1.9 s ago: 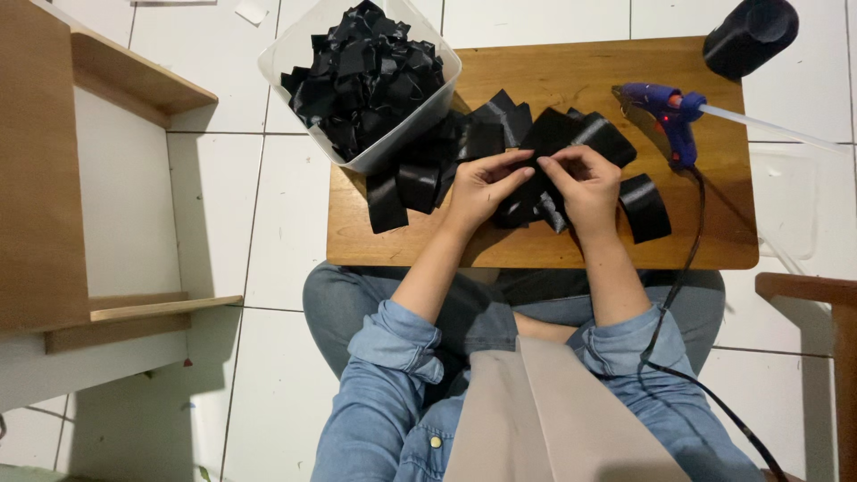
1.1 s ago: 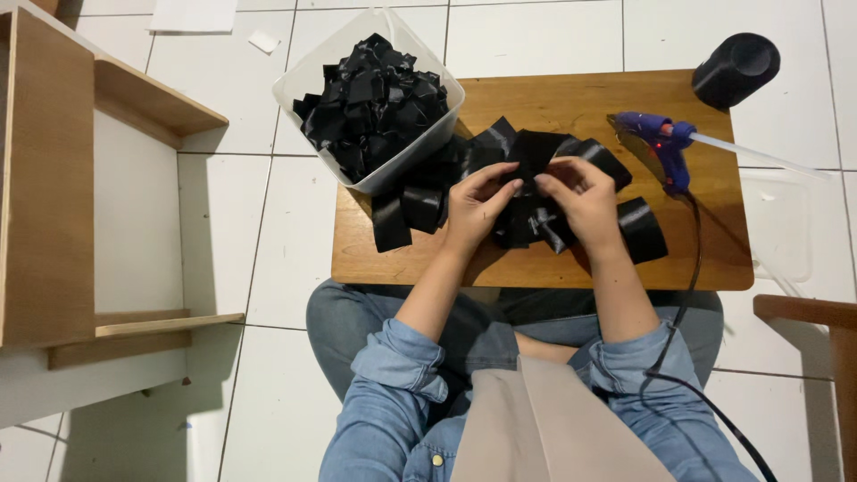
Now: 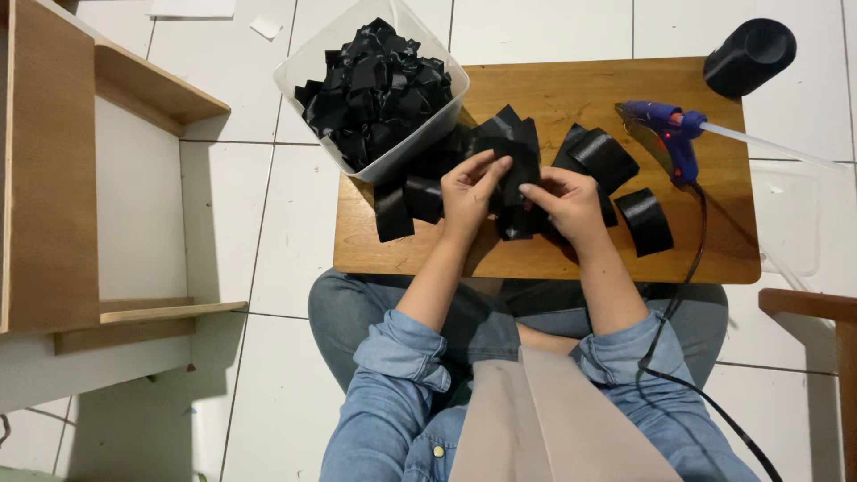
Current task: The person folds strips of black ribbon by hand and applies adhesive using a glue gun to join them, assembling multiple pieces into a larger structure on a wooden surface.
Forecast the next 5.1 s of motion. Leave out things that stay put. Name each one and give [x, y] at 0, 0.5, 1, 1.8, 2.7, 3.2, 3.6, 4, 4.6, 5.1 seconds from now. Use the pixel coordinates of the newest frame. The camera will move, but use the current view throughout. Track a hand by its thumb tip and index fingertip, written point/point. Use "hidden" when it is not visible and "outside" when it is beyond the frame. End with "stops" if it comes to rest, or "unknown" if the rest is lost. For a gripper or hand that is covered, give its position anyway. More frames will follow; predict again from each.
black satin ribbon strip: [521, 173] [531, 172] [535, 180] [518, 191] stops
left hand: [506, 161]/[497, 149] [517, 165]/[511, 155] [533, 173]/[529, 160] [511, 161]/[514, 160] [520, 159]/[521, 158] [522, 170]/[524, 175] [529, 175]/[531, 172] [527, 176]/[529, 173] [529, 176]/[528, 177] [517, 165]/[528, 164]
right hand: [520, 192]/[523, 181] [547, 161]/[554, 154] [545, 163]/[558, 154] [536, 177]/[527, 170] [550, 172]/[539, 164] [522, 190]/[530, 183] [519, 189]/[528, 181] [523, 193]/[530, 188] [524, 193]/[530, 188] [533, 183]/[541, 177]

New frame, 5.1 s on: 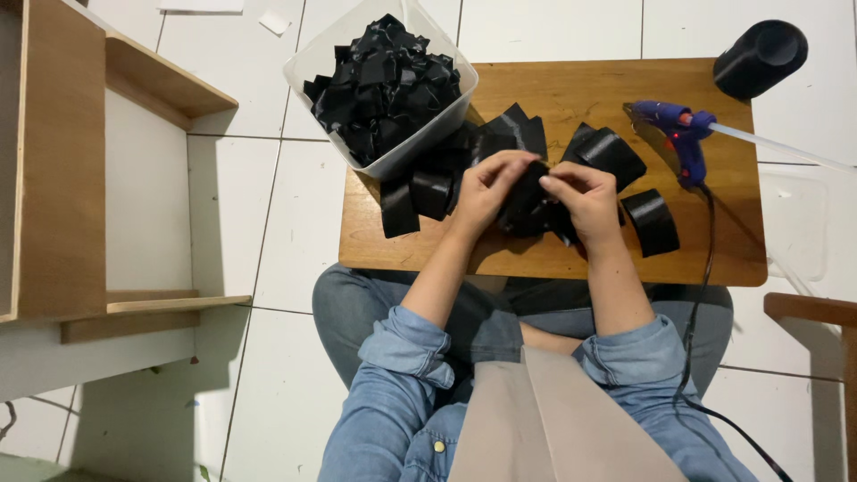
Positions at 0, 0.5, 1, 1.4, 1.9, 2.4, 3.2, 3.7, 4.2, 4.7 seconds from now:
black satin ribbon strip: [526, 193] [545, 148] [540, 153] [541, 158] [547, 166] [547, 169] [549, 177] [541, 164] [527, 156] [526, 155]
left hand: [525, 161]/[535, 161] [523, 162]/[519, 148] [519, 159]/[519, 155] [523, 164]/[521, 161] [530, 172]/[526, 169] [530, 174]/[525, 168] [537, 173]/[535, 166] [527, 166]/[516, 150] [511, 159]/[510, 146] [509, 159]/[504, 151]
right hand: [540, 180]/[548, 175] [572, 156]/[579, 159] [562, 162]/[565, 160] [564, 160]/[567, 160] [570, 152]/[571, 158] [568, 151]/[569, 161] [562, 160]/[571, 144] [587, 149]/[587, 140] [671, 165]/[722, 138] [664, 152]/[690, 142]

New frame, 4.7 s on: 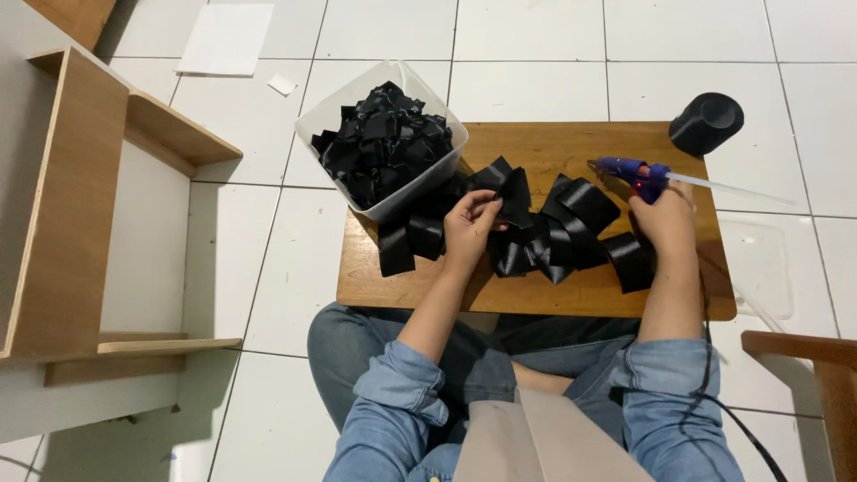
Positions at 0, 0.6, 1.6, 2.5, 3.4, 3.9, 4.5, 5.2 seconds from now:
purple hot glue gun: [640, 177] [600, 194] [580, 211] [584, 212] [587, 212] [570, 226] [569, 225] [578, 220]
right hand: [635, 197]/[657, 189] [576, 216]/[593, 203] [553, 214]/[572, 220] [561, 217]/[584, 222] [568, 219]/[587, 220] [549, 226]/[568, 230] [549, 226]/[569, 230] [554, 223]/[577, 227]

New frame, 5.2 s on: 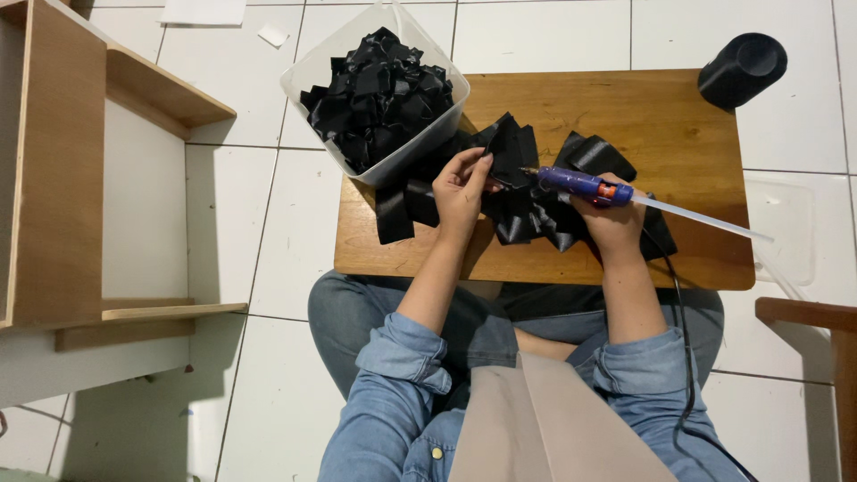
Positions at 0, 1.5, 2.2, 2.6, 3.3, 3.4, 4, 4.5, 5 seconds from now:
black satin ribbon strip: [506, 155] [506, 155] [512, 159] [512, 157] [516, 156] [514, 155] [519, 155] [536, 141] [533, 144]
purple hot glue gun: [589, 186] [670, 123] stops
left hand: [488, 158]/[487, 150] [489, 160]/[487, 155] [495, 162]/[491, 151] [494, 163]/[487, 147] [495, 163]/[482, 143] [494, 164]/[483, 141] [501, 168]/[486, 137] [517, 178]/[503, 148] [529, 188]/[537, 177]
right hand: [563, 190]/[587, 194] [663, 147]/[685, 138] [589, 184]/[638, 153] [585, 158]/[580, 134] [528, 195]/[558, 136] [525, 196]/[558, 137] [529, 186]/[561, 133] [545, 175]/[582, 128] [544, 177]/[579, 129]

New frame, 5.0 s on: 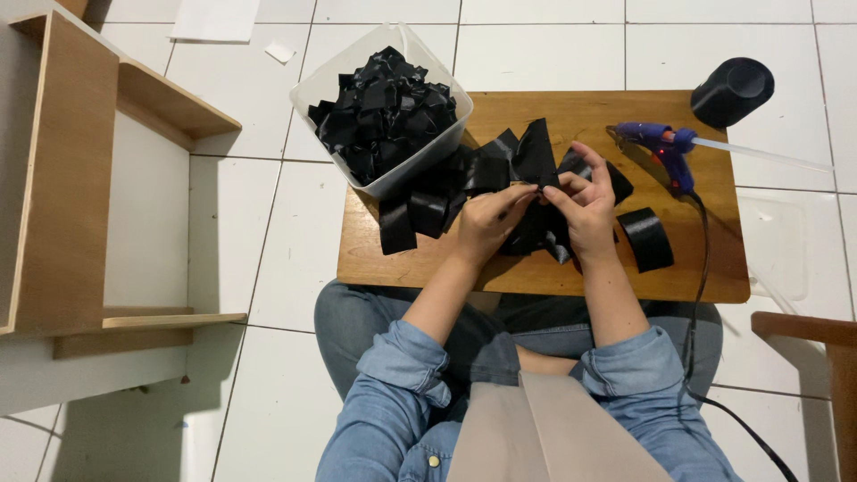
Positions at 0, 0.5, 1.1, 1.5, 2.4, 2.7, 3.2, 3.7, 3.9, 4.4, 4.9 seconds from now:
left hand: [532, 198]/[539, 188] [527, 198]/[535, 190] [526, 193]/[528, 184] [526, 191]/[524, 184] [522, 180]/[512, 175] [517, 178]/[499, 169] [515, 180]/[473, 166] [515, 180]/[474, 166] [513, 180]/[473, 166] [517, 180]/[477, 168] [514, 183]/[476, 155]
right hand: [546, 189]/[579, 143] [536, 197]/[562, 150] [533, 193]/[544, 181] [532, 191]/[541, 183] [527, 177]/[548, 165] [526, 177]/[551, 164] [518, 182]/[551, 160] [525, 184]/[556, 157] [519, 187]/[555, 155] [521, 190]/[556, 156] [527, 190]/[562, 160]

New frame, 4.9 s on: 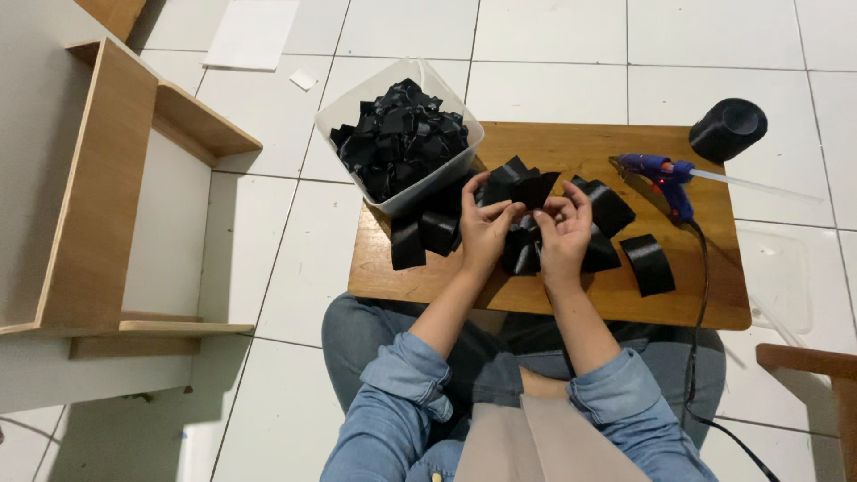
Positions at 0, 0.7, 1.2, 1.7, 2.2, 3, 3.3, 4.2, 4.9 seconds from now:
black satin ribbon strip: [533, 189] [535, 185] [528, 179] [538, 223] [546, 187] stops
left hand: [522, 204]/[487, 177] [523, 202]/[488, 177] [511, 198]/[499, 191] [526, 207]/[525, 200] [520, 211]/[512, 177] [533, 221]/[535, 211] [526, 215]/[531, 209] [531, 216]/[535, 211] [535, 216]/[531, 207]
right hand: [534, 212]/[567, 184] [535, 210]/[568, 184] [634, 187]/[597, 166] [631, 207]/[540, 199] [636, 202]/[555, 188] [604, 201]/[557, 186] [664, 200]/[604, 176] [543, 213]/[548, 201] [540, 212]/[544, 208]

